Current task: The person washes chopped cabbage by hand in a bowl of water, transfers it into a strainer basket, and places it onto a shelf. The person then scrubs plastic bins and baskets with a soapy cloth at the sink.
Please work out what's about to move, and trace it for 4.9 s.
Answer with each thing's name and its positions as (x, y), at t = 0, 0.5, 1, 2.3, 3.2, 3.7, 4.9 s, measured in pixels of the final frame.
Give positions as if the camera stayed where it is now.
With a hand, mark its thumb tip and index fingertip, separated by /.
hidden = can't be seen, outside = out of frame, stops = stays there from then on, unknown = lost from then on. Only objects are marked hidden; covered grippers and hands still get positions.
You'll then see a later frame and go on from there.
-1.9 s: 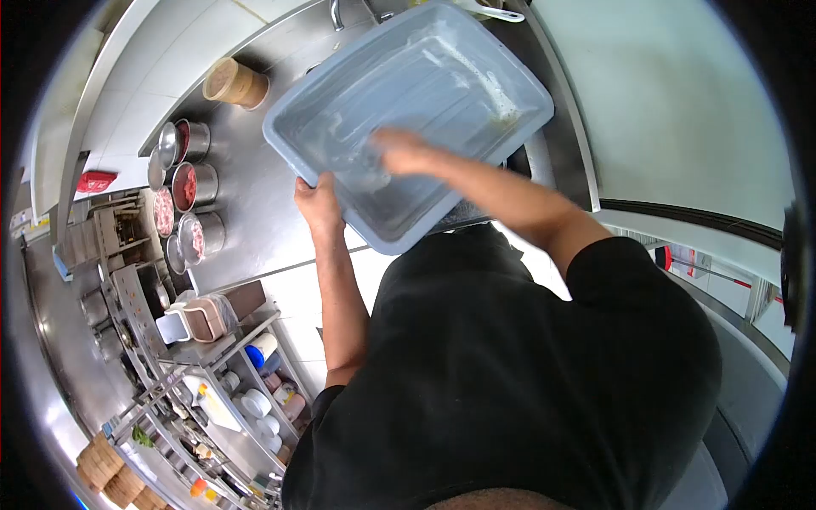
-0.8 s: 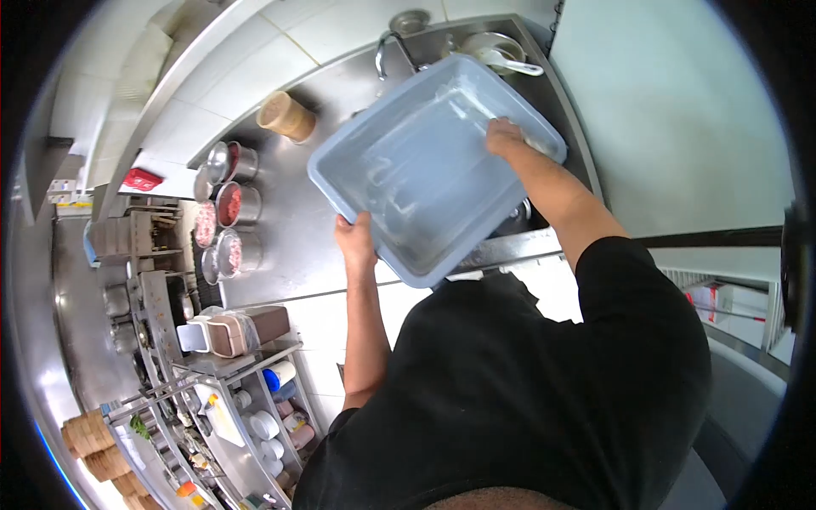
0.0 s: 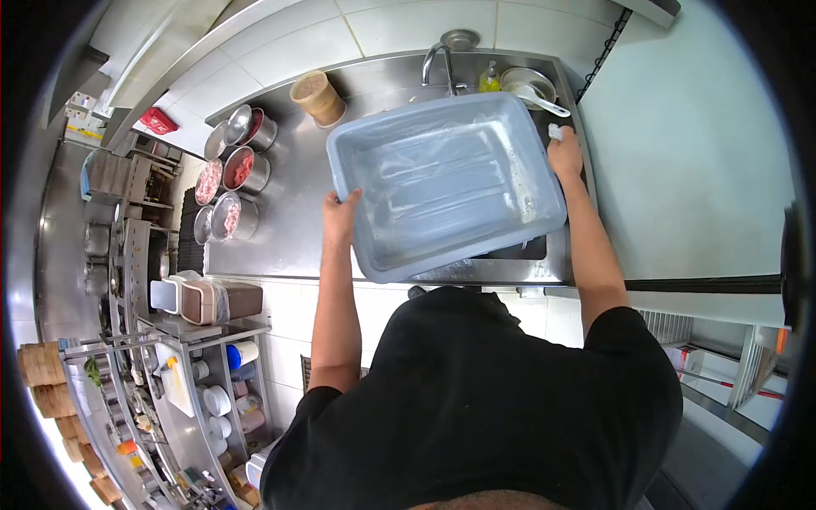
gray-blue plastic bin: (444, 182) (410, 133) (439, 169) (437, 160) (386, 196) (372, 181) (335, 185)
soapy cloth: (556, 133) (561, 118) hidden (367, 195) (291, 142) (270, 115) (453, 153)
left hand: (358, 191)/(350, 191) (319, 169)/(313, 164) (319, 206)/(323, 193) (361, 196)/(372, 188) (352, 245)/(354, 233) (314, 239)/(320, 232) (257, 281)/(269, 260)
right hand: (557, 138)/(562, 131) (564, 101)/(553, 93) (564, 153)/(552, 144) (380, 223)/(374, 213) (295, 139)/(294, 137) (274, 124)/(270, 105) (451, 143)/(439, 150)

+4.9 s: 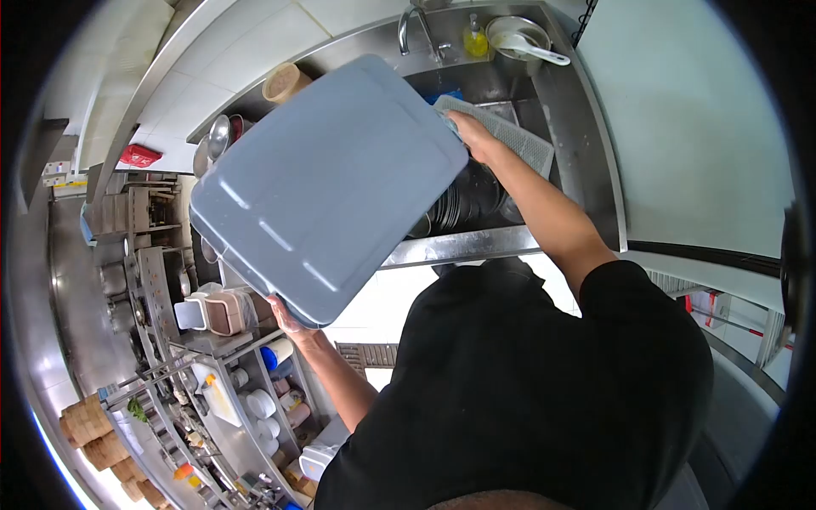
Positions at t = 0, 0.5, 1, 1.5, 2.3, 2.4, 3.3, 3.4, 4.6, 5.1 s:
gray-blue plastic bin: (326, 185) (342, 201) (322, 201) (314, 183) (288, 197) (288, 195) (293, 205) (290, 213) (335, 202) (315, 185)
soapy cloth: (449, 122) (424, 165) (373, 158) (284, 238) (277, 181) (280, 223) (291, 194) (357, 149) (454, 191) (526, 173)
left hand: (269, 301)/(277, 276) (305, 296)/(309, 273) (297, 289)/(299, 272) (288, 275)/(288, 254) (285, 278)/(274, 258) (285, 285)/(272, 265) (285, 296)/(271, 274) (288, 307)/(273, 285) (312, 293)/(317, 283) (374, 191)/(362, 166)
right hand: (445, 112)/(433, 121) (428, 177)/(434, 152) (390, 166)/(372, 149) (309, 260)/(278, 241) (302, 199)/(270, 178) (311, 238)/(275, 224) (321, 201)/(290, 184) (371, 159)/(356, 140) (453, 182)/(450, 185) (527, 161)/(523, 161)

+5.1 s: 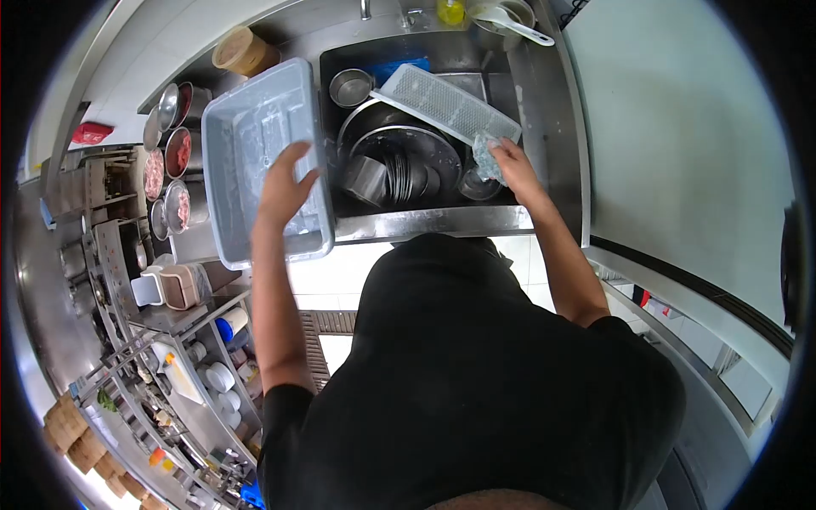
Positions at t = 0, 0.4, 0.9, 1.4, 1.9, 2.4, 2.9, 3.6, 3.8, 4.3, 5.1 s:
white perforated plastic basket: (449, 107) (461, 108) (461, 55) (466, 57) (421, 105) (417, 112) (409, 101) (416, 99) (418, 98) (423, 103) (422, 104)
soapy cloth: (487, 156) (516, 124) (479, 0) (504, 1) (473, 56) (363, 105) (409, 93) (438, 88) (380, 154) (411, 153) (450, 95)
left hand: (318, 171)/(306, 143) (376, 97)/(375, 87) (403, 72)/(403, 58) (355, 83)/(344, 95) (326, 119)/(318, 110) (327, 137)/(320, 119) (320, 138)/(309, 117) (331, 138)/(315, 116) (333, 133)/(321, 115) (338, 128)/(327, 113) (340, 123)/(331, 110)
right hand: (490, 144)/(485, 142) (531, 112)/(516, 108) (482, 4)/(488, 1) outside (481, 50)/(492, 46) (381, 119)/(368, 105) (422, 104)/(411, 95) (439, 103)/(439, 89) (398, 157)/(381, 141) (423, 162)/(413, 151) (464, 111)/(457, 93)

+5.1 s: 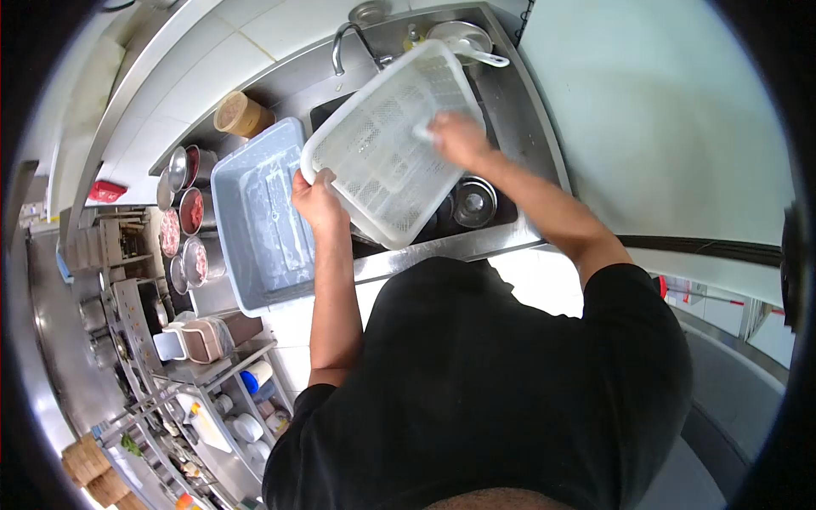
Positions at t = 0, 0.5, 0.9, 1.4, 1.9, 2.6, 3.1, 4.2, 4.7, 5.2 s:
white perforated plastic basket: (395, 143) (390, 148) (390, 139) (421, 151) (414, 136) (422, 140) (427, 159) (405, 103) (373, 104) (346, 125)
soapy cloth: (425, 131) (442, 143) (447, 108) (436, 74) (322, 147) (363, 173) (421, 131) (440, 11) (389, 194) (492, 136)
left hand: (330, 171)/(321, 160) (326, 172)/(317, 161) (322, 166)/(312, 153) (324, 141)/(336, 145) (302, 143)/(321, 143) (324, 130)/(333, 132) (403, 128)/(396, 86) (362, 135)/(367, 137) (314, 140)/(330, 129) (310, 195)/(334, 188)
right hand: (440, 143)/(431, 128) (459, 142)/(456, 138) (457, 116)/(450, 110) (420, 74)/(439, 67) (325, 162)/(327, 147) (363, 187)/(360, 165) (429, 161)/(416, 135) (440, 35)/(436, 16) (394, 221)/(387, 215) (476, 136)/(477, 130)

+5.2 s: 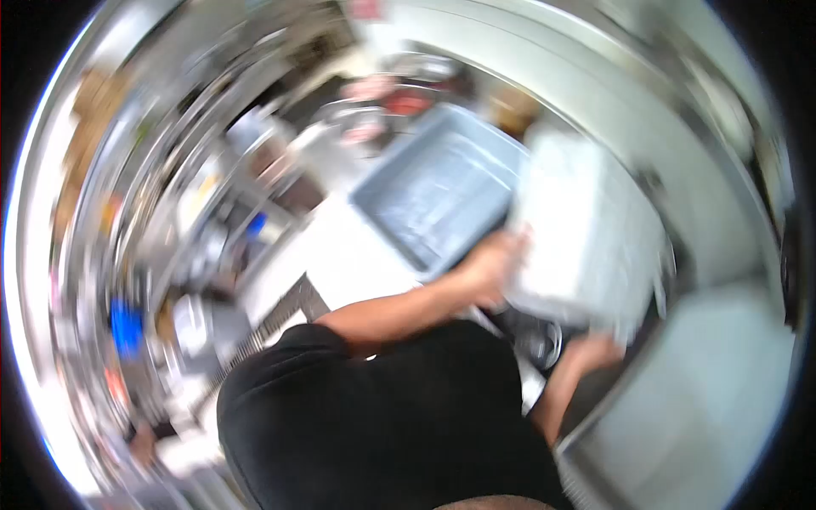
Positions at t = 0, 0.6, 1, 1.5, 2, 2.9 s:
white perforated plastic basket: (587, 229) (554, 219) (550, 266) (577, 242) (580, 223) (529, 193)
soapy cloth: (617, 334) (603, 290) (624, 267) (655, 229) (677, 257) (569, 260)
left hand: (522, 230)/(528, 242) (506, 235)/(515, 240) (505, 264)/(505, 258) (515, 245)/(510, 248) (489, 205)/(501, 206) (452, 210)/(458, 210)
right hand: (613, 324)/(614, 320) (607, 273)/(607, 261) (605, 225)/(607, 214) (647, 236)/(651, 215) (668, 269)/(682, 255) (565, 274)/(569, 254)

